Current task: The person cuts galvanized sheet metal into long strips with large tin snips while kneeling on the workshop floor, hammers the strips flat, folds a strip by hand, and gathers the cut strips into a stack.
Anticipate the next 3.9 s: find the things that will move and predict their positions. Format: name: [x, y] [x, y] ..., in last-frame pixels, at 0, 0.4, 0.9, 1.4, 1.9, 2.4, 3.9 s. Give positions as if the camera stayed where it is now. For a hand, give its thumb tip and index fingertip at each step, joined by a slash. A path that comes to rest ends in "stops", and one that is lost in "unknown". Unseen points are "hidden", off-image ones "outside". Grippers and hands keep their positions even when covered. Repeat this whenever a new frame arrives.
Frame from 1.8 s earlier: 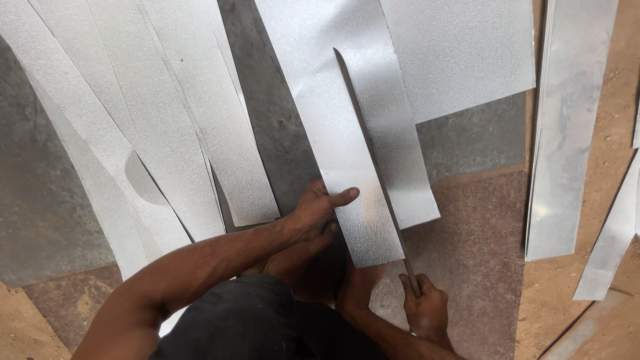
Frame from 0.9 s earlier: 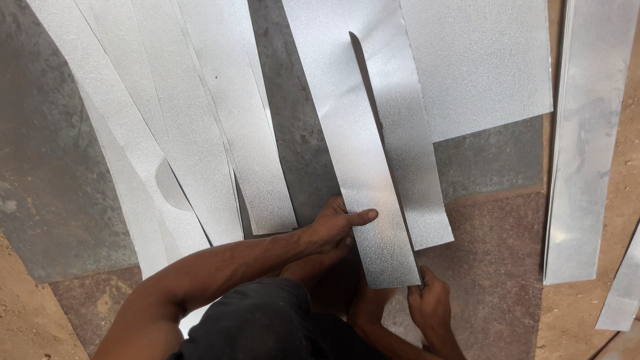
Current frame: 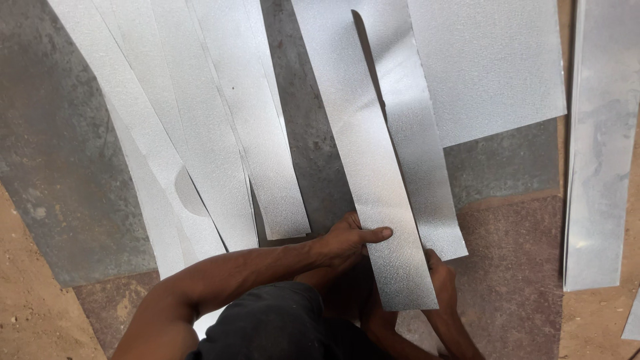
large rusty tin snips: [386, 120] [375, 83] [373, 78] [382, 113] [413, 197] [413, 176] [393, 161]
galvanized metal strip: [406, 105] [401, 82] [398, 85] [421, 110] [436, 166] [436, 176] [426, 176]
galvanized metal strip: [358, 125] [355, 120] [358, 122] [325, 137] [380, 196] [392, 208] [360, 172]
left hand: [388, 233]/[395, 229] [389, 238]/[396, 234] [390, 232]/[396, 227] [287, 178]/[317, 191] [358, 161]/[373, 167] [389, 194]/[389, 183] [357, 145]/[348, 143]
right hand: [404, 262]/[415, 258] [401, 226]/[422, 197] [395, 226]/[403, 220] [403, 212]/[420, 208] [429, 286]/[433, 289] [429, 282]/[438, 273] [408, 251]/[418, 255]

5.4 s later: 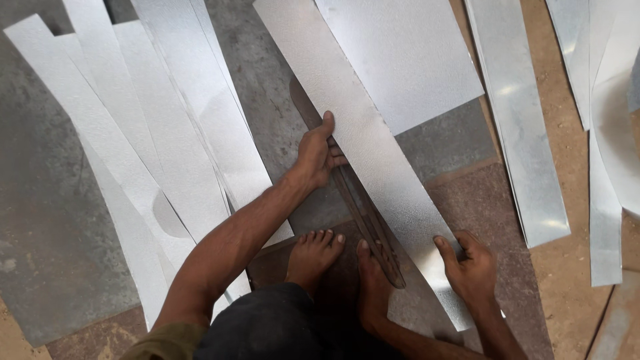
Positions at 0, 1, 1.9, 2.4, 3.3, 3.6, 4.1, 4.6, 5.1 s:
galvanized metal strip: [360, 145] [370, 163] [367, 142] [371, 153] [341, 141] [335, 139] [220, 119] [202, 95] [204, 93]
left hand: [329, 112]/[346, 128] [345, 122]/[362, 132] [342, 124]/[354, 137] [350, 136]/[365, 139] [328, 120]/[317, 101] [295, 86]/[278, 70] [223, 110]/[192, 93] [291, 183]/[263, 150] [272, 174]/[263, 154]
right hand: [437, 240]/[443, 245] [432, 238]/[431, 240] [415, 210]/[420, 203] [417, 201]/[415, 195] [409, 237]/[410, 229] [394, 218]/[393, 211] [381, 160]/[384, 150] [417, 120]/[414, 116] [439, 114]/[447, 111]

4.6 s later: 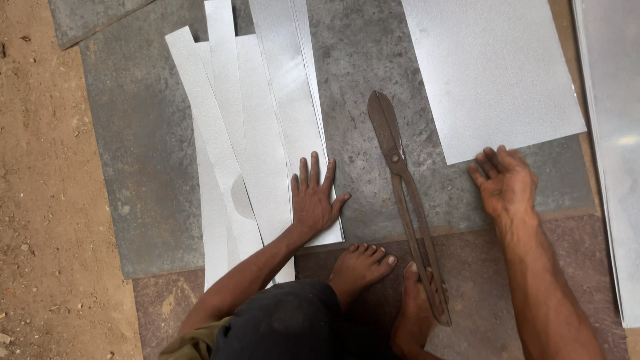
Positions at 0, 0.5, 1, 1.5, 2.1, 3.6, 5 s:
large rusty tin snips: [405, 195] [405, 195] [405, 195] [417, 234] [423, 189] [439, 251] [433, 264]
galvanized metal strip: [292, 100] [307, 123] stops
wide galvanized metal sheet: [488, 55] [488, 55] [473, 19] [413, 44] outside [441, 125] [436, 134]
left hand: [353, 192]/[333, 155] [337, 179]/[333, 159] [448, 110]/[427, 114] [385, 192]/[384, 188] [410, 127]/[413, 121] [409, 172]/[409, 162] [410, 210]/[410, 207]
right hand: [500, 151]/[497, 147] [528, 148]/[539, 146] [522, 120]/[518, 128] [420, 270]/[436, 259] [411, 248]/[425, 245] [415, 290]/[419, 281] [409, 290]/[415, 288]

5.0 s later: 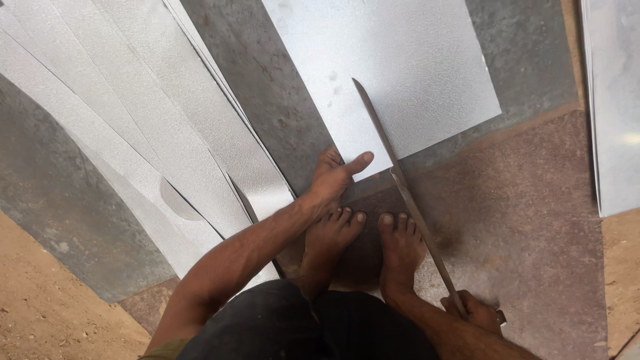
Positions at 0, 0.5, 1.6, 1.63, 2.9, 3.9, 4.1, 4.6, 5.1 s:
large rusty tin snips: [407, 200] [410, 202] [405, 188] [405, 188] [355, 91] [330, 46] [337, 54] [357, 113] [395, 170]
wide galvanized metal sheet: [375, 55] [386, 65] [389, 63] [388, 62] [397, 17] outside outside [400, 29] [425, 60]
tapered galvanized metal strip: hidden [360, 157] [349, 142] [349, 141] [328, 102] [326, 89] [331, 92] [295, 105] [368, 165]
left hand: [369, 156]/[368, 150] [382, 194]/[385, 192] [371, 167]/[373, 164] [371, 164]/[372, 161] [379, 174]/[383, 172] [382, 171]/[387, 170] [380, 168]/[387, 169] [260, 191]/[301, 190] [350, 126]/[363, 124]
right hand: [389, 232]/[394, 227] [444, 300]/[446, 287] [443, 285]/[452, 298] [443, 282]/[452, 297] [418, 223]/[428, 192] [398, 187]/[410, 172] [394, 178]/[410, 178] [409, 196]/[420, 197] [446, 244]/[451, 255]

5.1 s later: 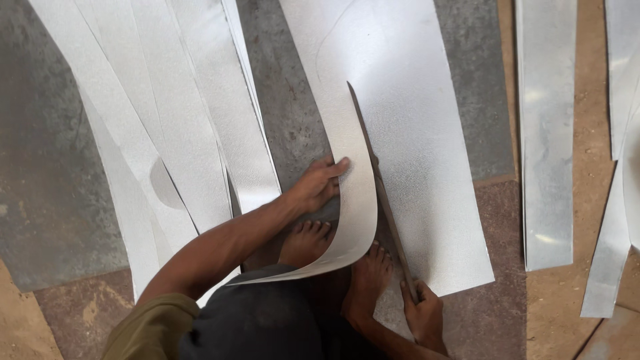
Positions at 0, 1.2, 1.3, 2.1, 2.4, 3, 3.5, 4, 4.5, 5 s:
large rusty tin snips: [382, 195] [370, 154] [369, 154] [360, 139] [342, 155] [342, 164] [342, 164] [364, 217] [363, 163] [392, 238]
wide galvanized metal sheet: [410, 125] [415, 149] [417, 149] [418, 161] [418, 161] [418, 165] [404, 108] [344, 15] outside outside
tapered galvanized metal strip: [357, 190] [360, 186] [360, 187] [360, 187] [302, 134] [131, 122] [140, 126] stops
left hand: [346, 158]/[355, 160] [367, 205]/[368, 194] [368, 204]/[368, 194] [365, 202]/[366, 193] [300, 97]/[290, 96] [324, 236]/[332, 224] [370, 224]/[376, 199] [339, 189]/[337, 178] [346, 121]/[345, 106] [351, 99]/[349, 87]
right hand: [402, 284]/[404, 297] [401, 263]/[404, 261] [400, 261]/[401, 265] [393, 232]/[398, 239] [373, 250]/[391, 253] [436, 245]/[488, 227] [478, 160]/[482, 150] [372, 249]/[384, 238] [354, 216]/[365, 200] [359, 255]/[367, 236]

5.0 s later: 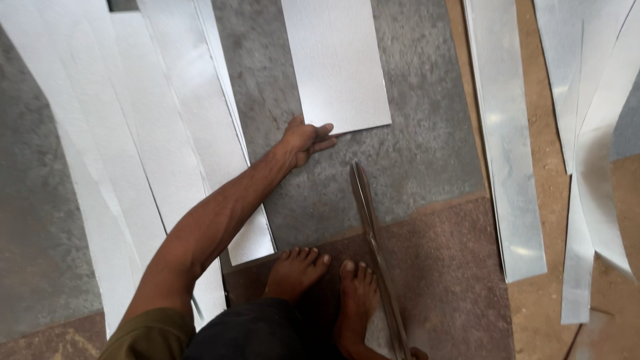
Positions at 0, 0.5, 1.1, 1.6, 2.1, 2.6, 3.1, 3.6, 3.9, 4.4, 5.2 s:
large rusty tin snips: [378, 260] [371, 238] [372, 240] [368, 239] [361, 241] [366, 245] [371, 247] [369, 250] [369, 247] [368, 232] [363, 221]
wide galvanized metal sheet: [333, 40] [341, 107] [345, 127] [341, 116] [334, 115] [339, 128] [344, 134] [340, 134] [337, 146] [339, 141] [340, 146]
left hand: [331, 128]/[328, 117] [335, 166]/[333, 152] [335, 169]/[331, 156] [334, 158]/[332, 150] [332, 159]/[330, 152] [340, 198]/[341, 193] [350, 231]/[351, 227] [334, 179]/[334, 177] [341, 220]/[343, 218] [343, 217]/[346, 217] [347, 232]/[350, 227]
right hand: [347, 280]/[353, 260] [342, 287]/[351, 269] [339, 293]/[350, 280] [385, 347]/[381, 349] [375, 348]/outside [344, 284]/[354, 286] [392, 353]/[393, 345] [388, 348]/outside [393, 350]/[391, 342] [392, 334]/[394, 341] [383, 324]/[387, 337]

